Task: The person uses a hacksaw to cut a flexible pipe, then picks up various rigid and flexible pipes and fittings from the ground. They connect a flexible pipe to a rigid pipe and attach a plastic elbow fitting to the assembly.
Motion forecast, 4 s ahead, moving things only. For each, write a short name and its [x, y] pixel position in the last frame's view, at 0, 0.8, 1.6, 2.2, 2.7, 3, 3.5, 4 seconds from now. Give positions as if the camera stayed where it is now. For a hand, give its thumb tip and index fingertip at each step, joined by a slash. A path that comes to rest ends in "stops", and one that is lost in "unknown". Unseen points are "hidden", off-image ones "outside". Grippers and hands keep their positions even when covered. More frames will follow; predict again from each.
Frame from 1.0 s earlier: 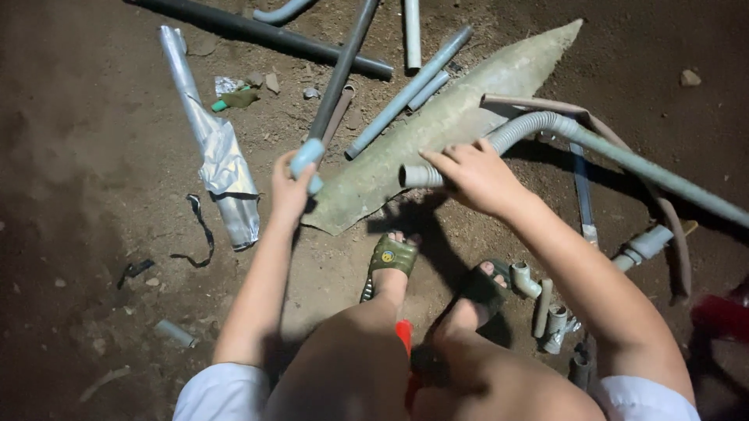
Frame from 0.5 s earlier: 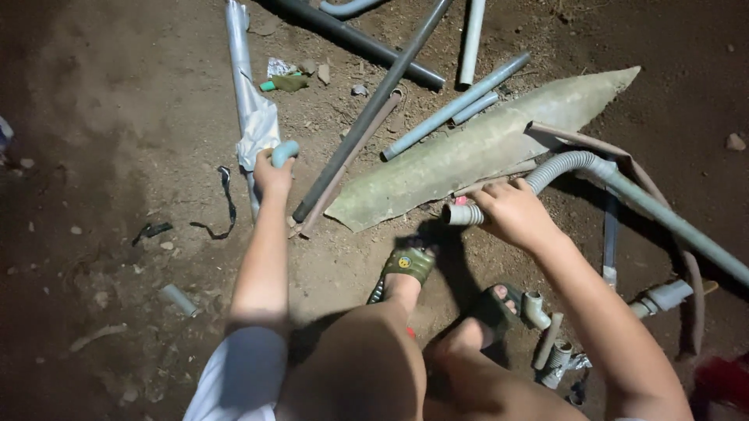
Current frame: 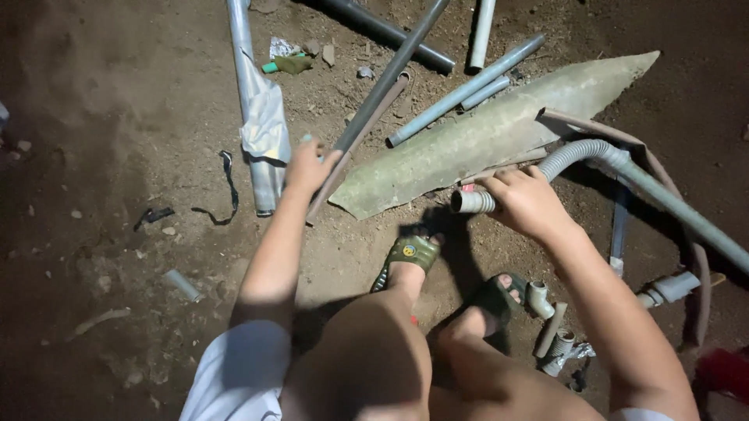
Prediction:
long dark grey rigid pipe: [391, 72] [374, 64] [387, 66] [395, 28] [375, 2] [379, 1] outside outside
grey corrugated hose with attached rigid pipe: [620, 161] [638, 168] [669, 196] [649, 198] [611, 174] [628, 166] [658, 84] [673, 95]
left hand: [342, 157]/[325, 153] [372, 115]/[375, 133] [412, 96]/[413, 123] [450, 85]/[451, 106] [427, 46]/[421, 57] [419, 46]/[420, 65] [448, 55]/[439, 64] [482, 7]/outside
right hand: [490, 213]/[483, 185] [493, 225]/[489, 197] [484, 252]/[492, 218] [487, 211]/[504, 184] [541, 184]/[535, 151] [608, 164]/[613, 139] [655, 89]/[670, 57] [635, 160]/[657, 129]

